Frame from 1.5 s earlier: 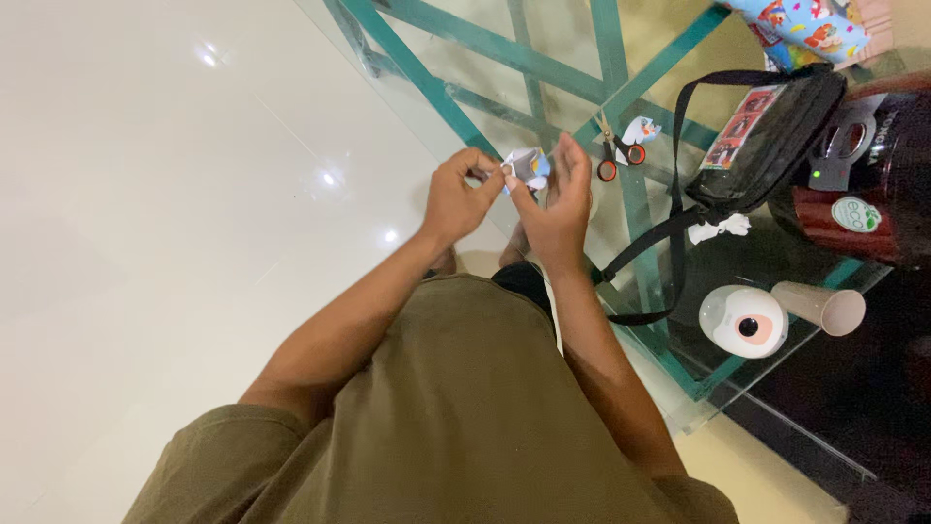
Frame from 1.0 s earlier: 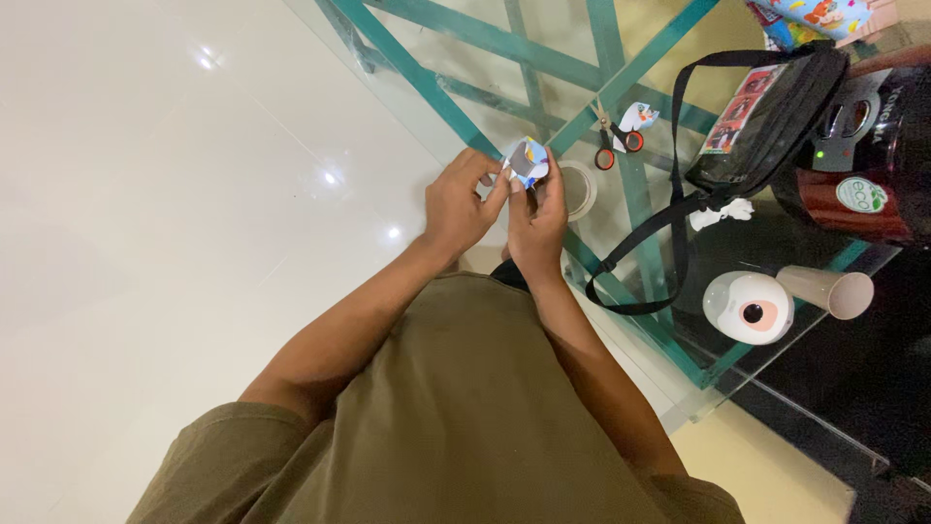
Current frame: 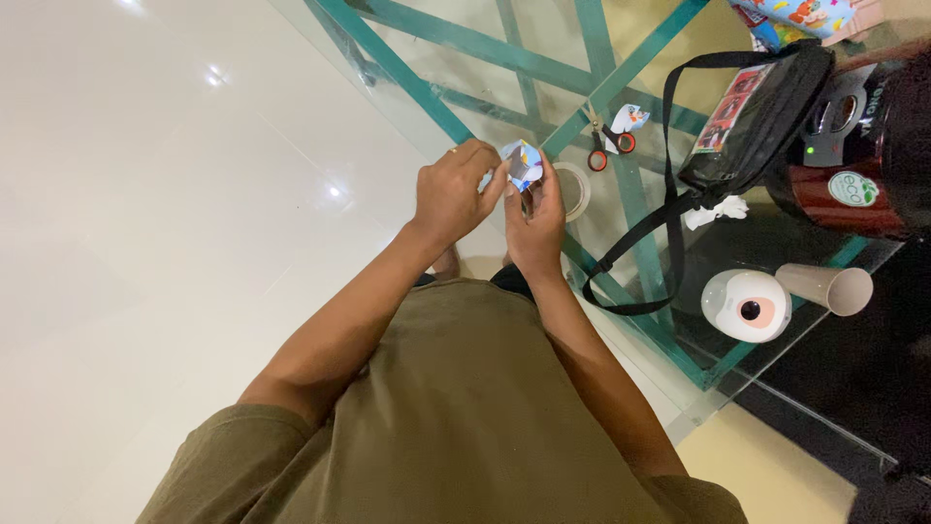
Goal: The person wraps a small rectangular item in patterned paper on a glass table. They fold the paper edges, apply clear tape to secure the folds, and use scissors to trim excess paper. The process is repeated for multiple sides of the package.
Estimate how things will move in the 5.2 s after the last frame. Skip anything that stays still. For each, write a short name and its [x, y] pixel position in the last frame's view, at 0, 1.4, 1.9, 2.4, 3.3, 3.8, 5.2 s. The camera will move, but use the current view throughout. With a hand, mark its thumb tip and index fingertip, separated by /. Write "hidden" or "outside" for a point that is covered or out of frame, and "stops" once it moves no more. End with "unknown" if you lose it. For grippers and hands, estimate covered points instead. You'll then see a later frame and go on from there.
small package in blue patterned paper: [524, 164] [496, 153] [494, 153] [496, 156] [507, 172] [501, 156] [494, 154]
left hand: [505, 166]/[495, 169] [508, 173]/[480, 136] [510, 174]/[481, 139] [510, 177]/[484, 143] [486, 177]/[493, 163] [509, 200]/[478, 142] [504, 171]/[471, 126]
right hand: [509, 187]/[535, 150] [516, 168]/[520, 164] [516, 162]/[519, 160] [517, 153]/[523, 162] [508, 194]/[529, 176] [504, 199]/[505, 174] [513, 167]/[517, 169]

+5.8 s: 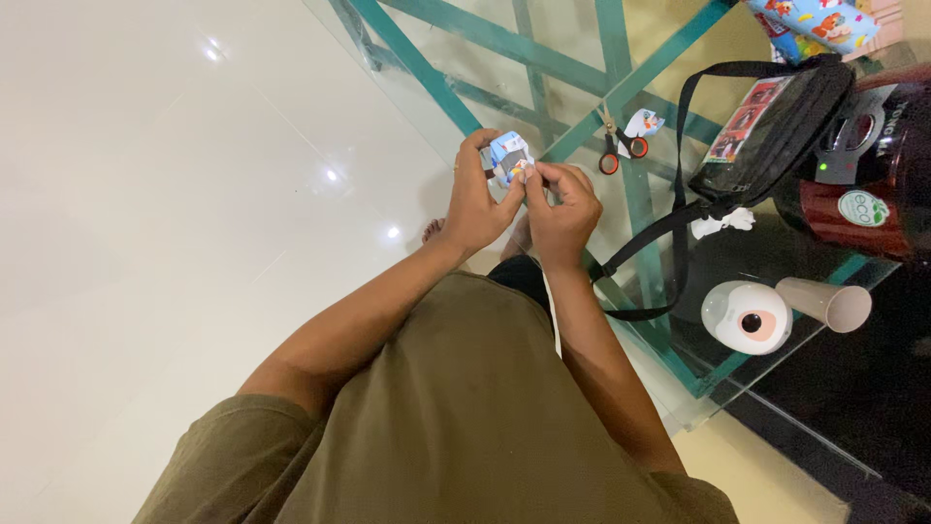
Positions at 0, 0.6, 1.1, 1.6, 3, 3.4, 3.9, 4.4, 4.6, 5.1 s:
small package in blue patterned paper: [511, 159] [511, 159] [536, 173] stops
left hand: [523, 177]/[495, 133] [522, 177]/[493, 133] [519, 178]/[527, 162] [514, 167]/[517, 164] [532, 162]/[529, 159] [529, 167]/[525, 161] [529, 169]/[530, 162] [531, 160]/[538, 151] [522, 162]/[530, 155] [525, 165]/[524, 161]
right hand: [532, 169]/[537, 165] [530, 163]/[538, 166] [519, 203]/[546, 120] [517, 188]/[537, 158] [515, 195]/[542, 151] stops

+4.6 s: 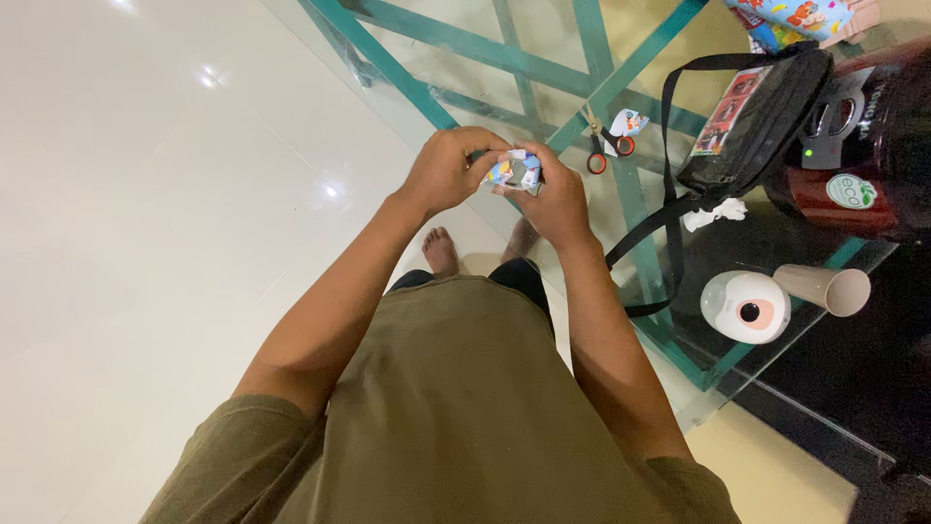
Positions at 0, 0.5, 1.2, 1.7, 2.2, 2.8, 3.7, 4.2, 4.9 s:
small package in blue patterned paper: [515, 172] [518, 171] [512, 171] [518, 156] [489, 142] [482, 154] [479, 138] [431, 82] [431, 82]
roll of clear tape: hidden hidden [556, 194] [556, 194] [556, 194] [556, 194] [552, 186] [512, 181] [431, 210]
left hand: [504, 156]/[512, 149] [507, 158]/[506, 155] [513, 158]/[505, 158] [501, 154]/[496, 151] [505, 162]/[488, 172] [468, 176]/[462, 137] [473, 172]/[464, 139] [483, 225]/[467, 156] [473, 206]/[476, 183]
right hand: [495, 191]/[519, 147] [497, 191]/[521, 148] [516, 150]/[522, 145] [547, 138]/[567, 106] [516, 153]/[518, 153] [501, 154]/[506, 151] [528, 218]/[542, 201] [517, 219]/[525, 203] [491, 239]/[488, 223]

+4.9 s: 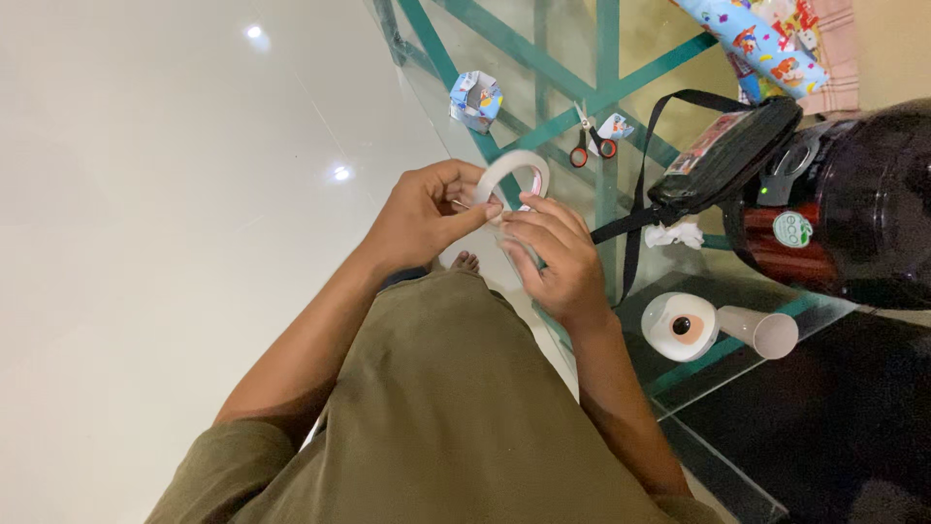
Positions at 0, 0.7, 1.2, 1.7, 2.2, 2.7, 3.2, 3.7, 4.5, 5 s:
roll of clear tape: [512, 185] [470, 187] [451, 186] [489, 169] [504, 177] [503, 171] [498, 169] [501, 162] [498, 157] [488, 165]
scissors with red and black handles: [588, 137] [588, 137] [588, 137] [588, 137] [588, 137] [588, 134] [607, 138] [624, 161] [479, 230] [474, 220]
scrap of patterned wrapping paper: [615, 128] [615, 128] [615, 128] [615, 128] [615, 128] [615, 128] [624, 123] [630, 146] [610, 194] [610, 194]
left hand: [495, 211]/[499, 190] [473, 200]/[476, 159] [464, 182]/[468, 175] [464, 174]/[467, 184] [469, 185]/[482, 184] [464, 185]/[475, 195] stops
right hand: [507, 245]/[508, 228] [517, 212]/[527, 185] [500, 220]/[510, 192] [506, 208]/[510, 187] [546, 196]/[538, 177] [586, 157]/[603, 138] [596, 158]/[618, 139] [604, 171]/[640, 149] [484, 267]/[460, 252] [481, 248]/[461, 241]

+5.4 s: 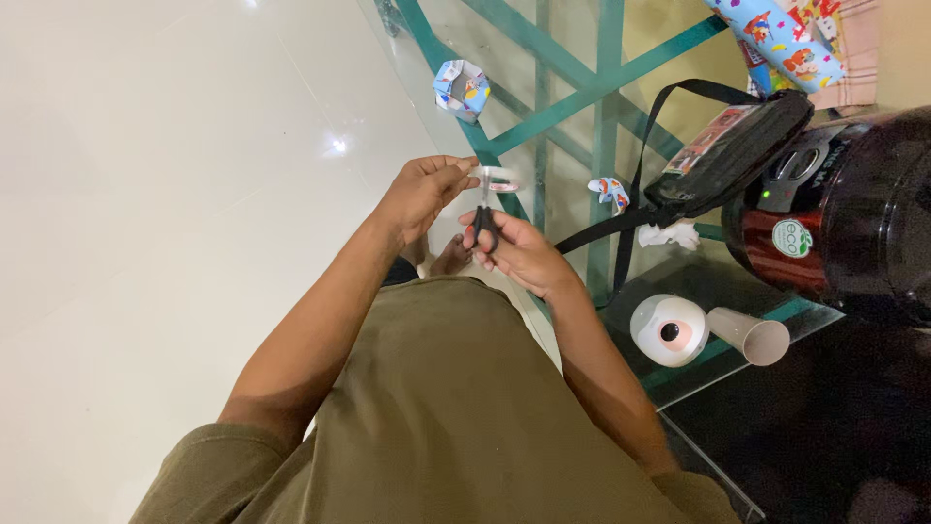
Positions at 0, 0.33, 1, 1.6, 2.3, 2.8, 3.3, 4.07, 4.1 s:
small package in blue patterned paper: [461, 89] [461, 89] [461, 89] [461, 89] [461, 89] [461, 89] [505, 146] stops
roll of clear tape: [495, 179] [507, 217] stops
scissors with red and black handles: [484, 214] [561, 199] [576, 200] [605, 202] stops
small strip of clear tape: hidden [473, 163] [463, 162] [476, 181] [486, 179] [515, 173] [498, 168] hidden hidden
left hand: [466, 164]/[477, 172] [460, 166]/[471, 170] [462, 164]/[468, 167] [468, 184]/[472, 195] [473, 191]/[478, 190] [460, 187]/[462, 154] [469, 170]/[471, 155] [478, 162]/[477, 153] [478, 161]/[477, 152]
right hand: [484, 236]/[468, 222] [550, 214]/[568, 192] [532, 185]/[536, 180] [490, 196]/[485, 191] [499, 195]/[498, 193] [517, 193]/[538, 173] [500, 174]/[529, 162] [499, 166]/[535, 158] [499, 165]/[535, 157]

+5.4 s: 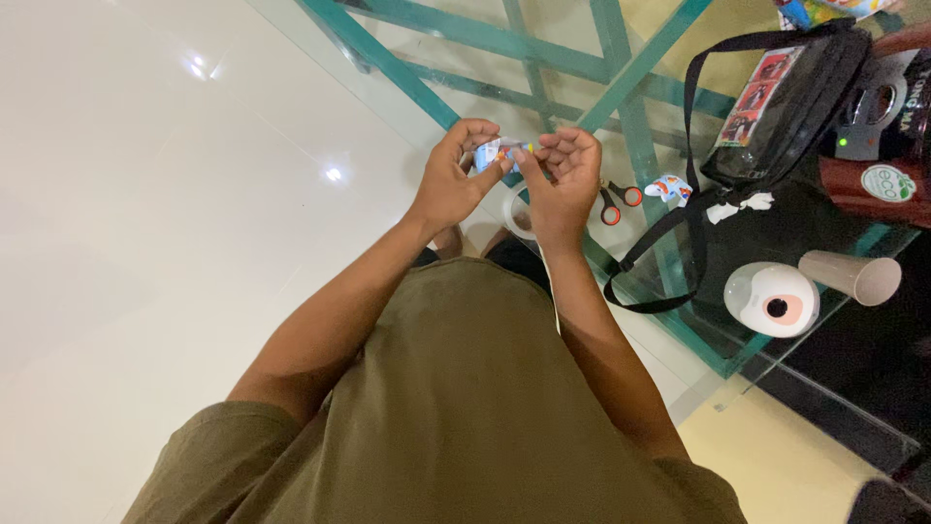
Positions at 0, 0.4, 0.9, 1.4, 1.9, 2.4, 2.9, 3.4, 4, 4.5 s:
small strip of clear tape: hidden hidden [552, 123] [544, 140] [525, 148] [523, 154] [515, 157] hidden hidden hidden
right hand: [518, 157]/[559, 134] [520, 163]/[551, 135] [526, 160]/[553, 131] [550, 148]/[553, 137] [527, 158]/[524, 156] [525, 156]/[524, 161] [521, 154]/[524, 163] [519, 155]/[532, 167] [519, 153]/[529, 143] [517, 157]/[524, 145]

